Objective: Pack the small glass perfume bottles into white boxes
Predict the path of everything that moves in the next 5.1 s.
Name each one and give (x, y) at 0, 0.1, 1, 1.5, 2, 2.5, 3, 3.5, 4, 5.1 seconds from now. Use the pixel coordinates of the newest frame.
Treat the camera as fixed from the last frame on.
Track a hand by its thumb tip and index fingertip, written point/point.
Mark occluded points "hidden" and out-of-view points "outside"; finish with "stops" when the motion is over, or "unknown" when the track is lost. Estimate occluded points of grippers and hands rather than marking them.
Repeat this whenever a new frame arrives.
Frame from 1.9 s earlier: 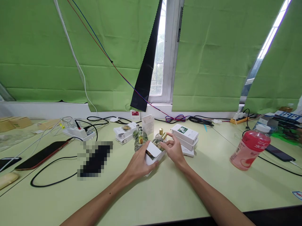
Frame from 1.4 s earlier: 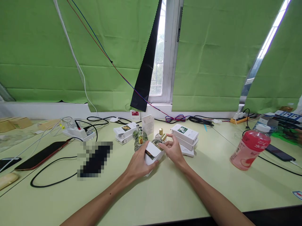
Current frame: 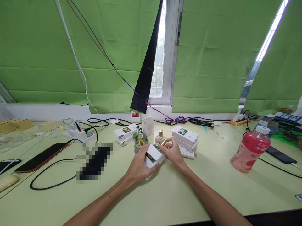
right hand: (159, 145)/(166, 142) (159, 145)/(166, 142) (158, 147)/(165, 143) (158, 147)/(164, 143) (160, 145)/(164, 144) (160, 145)/(163, 145) (160, 144)/(162, 149) (160, 145)/(161, 150) (159, 145)/(159, 151) (158, 147)/(159, 153)

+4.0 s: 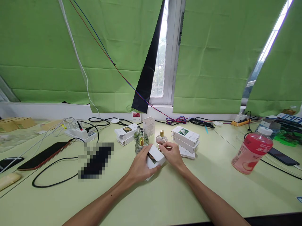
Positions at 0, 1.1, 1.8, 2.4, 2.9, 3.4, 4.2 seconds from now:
white perfume box with a dark yellow picture: (155, 157) (155, 157) (155, 157) (155, 157) (154, 156) (152, 154) (152, 151)
left hand: (158, 165)/(154, 145) (158, 165)/(154, 144) (158, 165)/(153, 144) (158, 165)/(153, 144) (158, 163)/(152, 143) (157, 160)/(150, 141) (158, 159)/(145, 141)
right hand: (160, 145)/(160, 151) (158, 147)/(160, 153) (159, 144)/(159, 155) (158, 145)/(160, 154) (160, 144)/(158, 148) (160, 144)/(159, 145) (154, 153)/(159, 137)

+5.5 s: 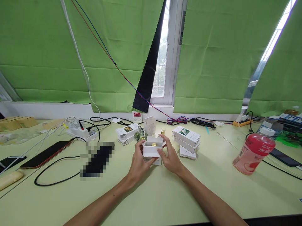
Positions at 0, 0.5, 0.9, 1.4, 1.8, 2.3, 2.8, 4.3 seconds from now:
left hand: (157, 155)/(145, 141) (156, 154)/(143, 140) (155, 154)/(143, 142) (154, 154)/(143, 144) (155, 154)/(144, 143) (154, 153)/(145, 140) (154, 153)/(146, 141) (152, 154)/(152, 148)
right hand: (160, 149)/(160, 136) (161, 146)/(164, 136) (164, 143)/(165, 140) (164, 143)/(164, 142) (164, 144)/(164, 141) (165, 144)/(162, 137) (164, 144)/(161, 139) (162, 144)/(161, 144)

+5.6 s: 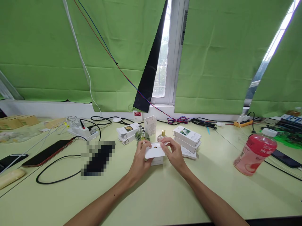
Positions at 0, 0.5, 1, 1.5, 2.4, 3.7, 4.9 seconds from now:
left hand: (151, 153)/(153, 148) (151, 153)/(153, 148) (148, 156)/(152, 151) (151, 156)/(156, 149) (153, 158)/(157, 150) (152, 157)/(147, 142) (154, 155)/(149, 147)

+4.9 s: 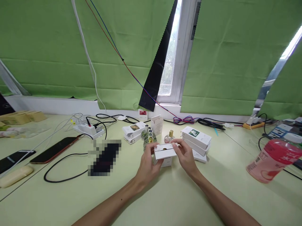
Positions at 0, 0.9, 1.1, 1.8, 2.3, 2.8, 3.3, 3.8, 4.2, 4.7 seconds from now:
left hand: (162, 156)/(158, 147) (162, 155)/(157, 146) (162, 155)/(157, 144) (162, 155)/(159, 147) (162, 154)/(159, 148) (161, 150)/(159, 149) (160, 148)/(159, 149) (158, 146)/(159, 148) stops

